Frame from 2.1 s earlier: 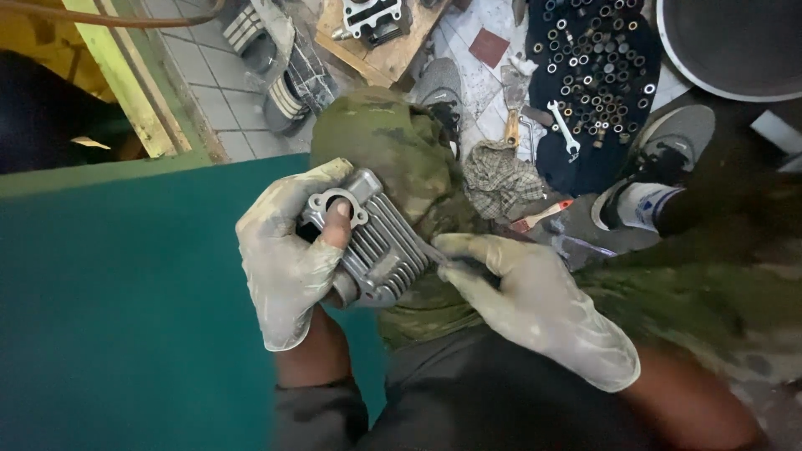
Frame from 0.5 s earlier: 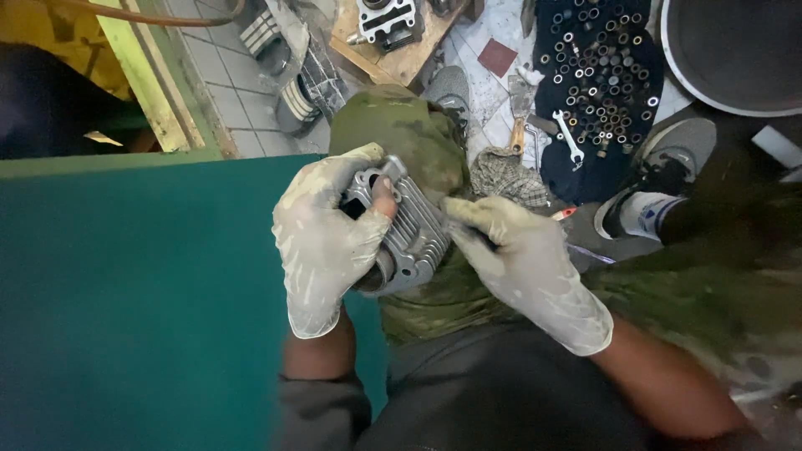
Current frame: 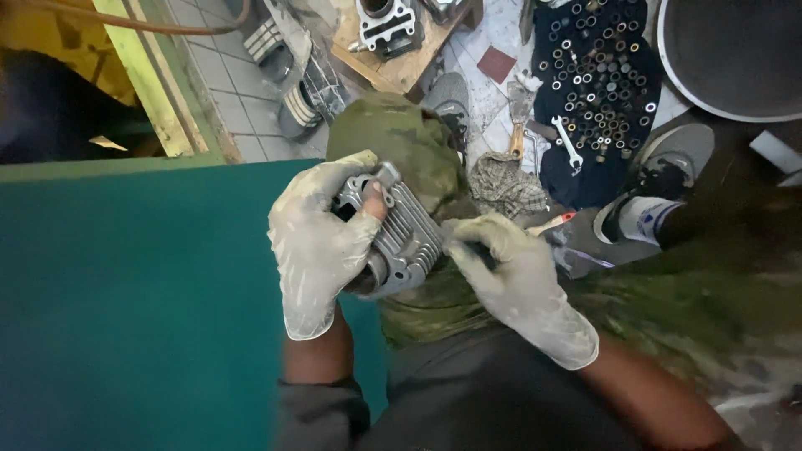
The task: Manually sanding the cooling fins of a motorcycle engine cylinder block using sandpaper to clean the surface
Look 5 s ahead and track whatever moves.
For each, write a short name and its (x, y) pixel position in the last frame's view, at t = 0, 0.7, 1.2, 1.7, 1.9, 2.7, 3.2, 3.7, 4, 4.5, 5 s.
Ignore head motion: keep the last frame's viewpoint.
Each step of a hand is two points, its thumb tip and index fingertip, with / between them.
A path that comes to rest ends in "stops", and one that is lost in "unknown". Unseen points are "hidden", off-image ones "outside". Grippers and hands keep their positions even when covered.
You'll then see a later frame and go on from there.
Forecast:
finned metal engine cylinder block: (387, 232) (387, 230) (387, 230) (385, 230) (390, 232) (394, 232) (390, 231) (391, 230) (395, 229) (393, 228) (404, 229)
folded gray piece of sandpaper: (449, 234) (448, 236) (432, 209) (445, 224) (438, 214) (440, 216) (438, 216) (445, 228) (429, 196) (447, 219) (432, 186)
left hand: (379, 180)/(370, 165) (380, 185)/(374, 163) (378, 183)/(372, 159) (375, 188)/(375, 164) (380, 187)/(380, 164) (388, 186)/(387, 162) (384, 185)/(383, 164) (388, 185)/(388, 163) (388, 186)/(385, 163) (393, 187)/(389, 162) (403, 182)/(400, 157)
right hand: (455, 246)/(453, 238) (452, 246)/(449, 244) (429, 209)/(428, 200) (442, 233)/(440, 225) (441, 220)/(436, 214) (446, 225)/(433, 212) (444, 227)/(433, 214) (452, 238)/(442, 220) (433, 201)/(425, 186) (451, 235)/(442, 218) (443, 189)/(429, 181)

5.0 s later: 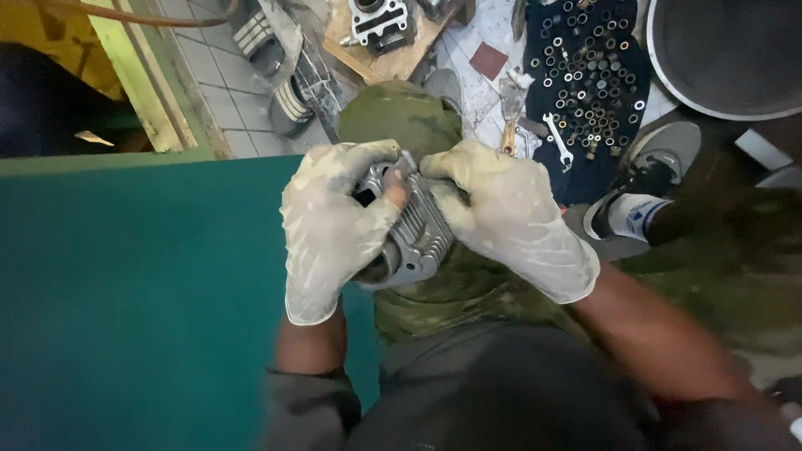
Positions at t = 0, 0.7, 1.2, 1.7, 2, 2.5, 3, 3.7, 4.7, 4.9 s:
folded gray piece of sandpaper: (427, 179) (443, 202) (455, 235) (436, 182) (445, 196) (444, 200) (447, 218) (452, 226) (449, 215) (434, 191)
left hand: (398, 175)/(396, 150) (389, 173)/(390, 153) (397, 180)/(393, 159) (402, 175)/(398, 150) (403, 176)/(400, 148) (393, 175)/(391, 153) (387, 181)/(387, 158) (393, 177)/(390, 156) (380, 176)/(380, 154) (396, 184)/(394, 164)
right hand: (438, 183)/(425, 174) (443, 208)/(434, 200) (456, 242)/(452, 233) (438, 189)/(430, 179) (443, 203)/(438, 190) (443, 214)/(436, 201) (444, 224)/(439, 212) (448, 240)/(448, 225) (439, 229)/(438, 217) (431, 203)/(425, 190)

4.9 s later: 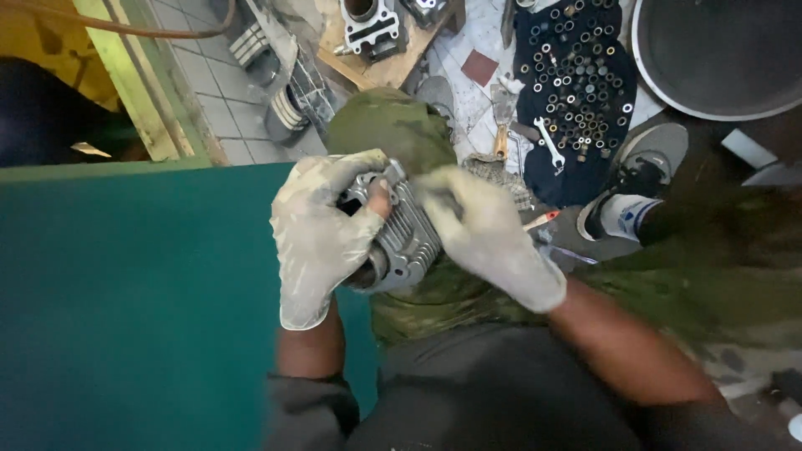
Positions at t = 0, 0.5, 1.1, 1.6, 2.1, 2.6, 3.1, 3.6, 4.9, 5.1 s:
finned metal engine cylinder block: (388, 227) (350, 228) (360, 216) (366, 227) (366, 230) (378, 224) (369, 225) (354, 227) (325, 241) (331, 239)
folded gray piece of sandpaper: (424, 190) (507, 247) (434, 223) (416, 206) (415, 204) (411, 194) (424, 220) (410, 227) (393, 235) (363, 201)
left hand: (386, 183)/(383, 163) (326, 179)/(341, 168) (348, 173)/(353, 161) (359, 182)/(360, 166) (365, 179)/(358, 159) (373, 175)/(365, 154) (363, 180)/(357, 160) (342, 182)/(333, 166) (316, 200)/(309, 185) (326, 198)/(319, 181)
right hand: (421, 202)/(415, 189) (539, 256)/(534, 239) (441, 231)/(430, 216) (418, 214)/(414, 205) (418, 211)/(408, 206) (416, 204)/(411, 199) (421, 231)/(419, 218) (414, 232)/(409, 220) (392, 249)/(389, 238) (370, 208)/(360, 201)

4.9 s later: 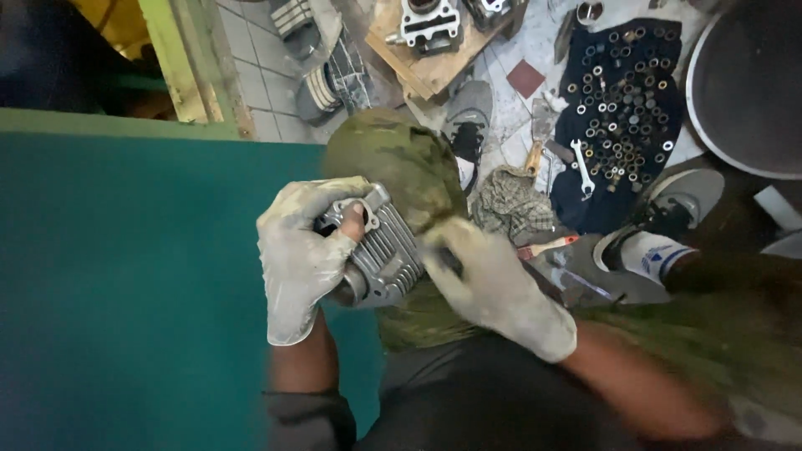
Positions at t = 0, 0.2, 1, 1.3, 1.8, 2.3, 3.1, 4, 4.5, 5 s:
finned metal engine cylinder block: (370, 248) (376, 247) (389, 245) (389, 242) (385, 245) (392, 242) (401, 246) stops
folded gray piece of sandpaper: (430, 248) (406, 209) (431, 216) (429, 213) (449, 256) (444, 235) (444, 215) (469, 261) (453, 253) (433, 212)
left hand: (367, 205)/(363, 189) (377, 204)/(374, 186) (387, 197)/(385, 178) (387, 191)/(381, 173) (378, 195)/(374, 173) (384, 192)/(380, 174) (396, 197)/(396, 175) (393, 194)/(389, 175) (399, 195)/(394, 177) (407, 200)/(400, 180)
right hand: (427, 262)/(425, 251) (411, 217)/(403, 209) (430, 228)/(424, 218) (428, 224)/(426, 213) (452, 267)/(445, 253) (447, 247)/(441, 231) (439, 227)/(434, 213) (475, 266)/(467, 255) (455, 259)/(453, 247) (434, 223)/(433, 212)

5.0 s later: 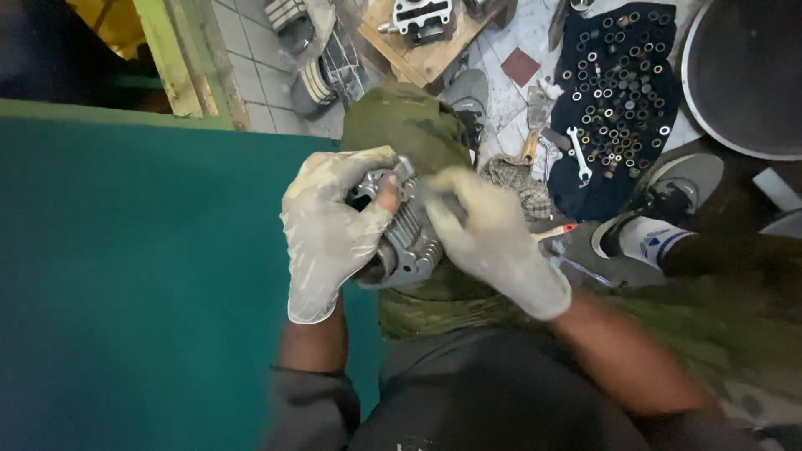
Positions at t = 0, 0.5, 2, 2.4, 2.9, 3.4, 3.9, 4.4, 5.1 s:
folded gray piece of sandpaper: (426, 192) (441, 204) (436, 192) (452, 223) (449, 236) (451, 239) (452, 228) (433, 217) (440, 211)
left hand: (398, 178)/(390, 158) (398, 177)/(395, 157) (404, 176)/(398, 153) (404, 174)/(397, 152) (407, 178)/(402, 159) (435, 198)/(420, 169) (426, 184)/(417, 163) (415, 182)/(408, 161) (407, 180)/(401, 166)
right hand: (427, 203)/(426, 192) (439, 218)/(437, 204) (454, 199)/(448, 187) (457, 235)/(449, 224) (465, 257)/(467, 246) (462, 248)/(470, 241) (466, 238)/(472, 240) (438, 230)/(431, 219) (443, 220)/(440, 209)

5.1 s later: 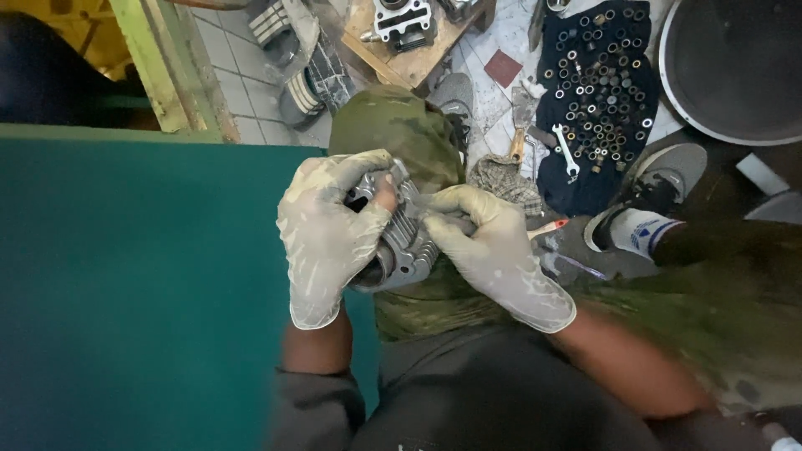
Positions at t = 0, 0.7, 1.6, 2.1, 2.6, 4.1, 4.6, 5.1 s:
folded gray piece of sandpaper: (427, 209) (424, 217) (420, 242) (434, 207) (430, 217) (433, 245) (440, 245) (441, 245)
left hand: (391, 180)/(384, 166) (395, 180)/(389, 162) (389, 174)/(381, 155) (392, 174)/(387, 160) (386, 174)/(378, 161) (384, 169)/(375, 159) (388, 167)/(378, 157) (411, 268)/(383, 170)
right hand: (430, 218)/(427, 207) (422, 229)/(413, 225) (443, 256)/(438, 251) (439, 210)/(439, 200) (429, 230)/(426, 217) (447, 275)/(443, 256) (457, 266)/(449, 250) (458, 262)/(448, 242)

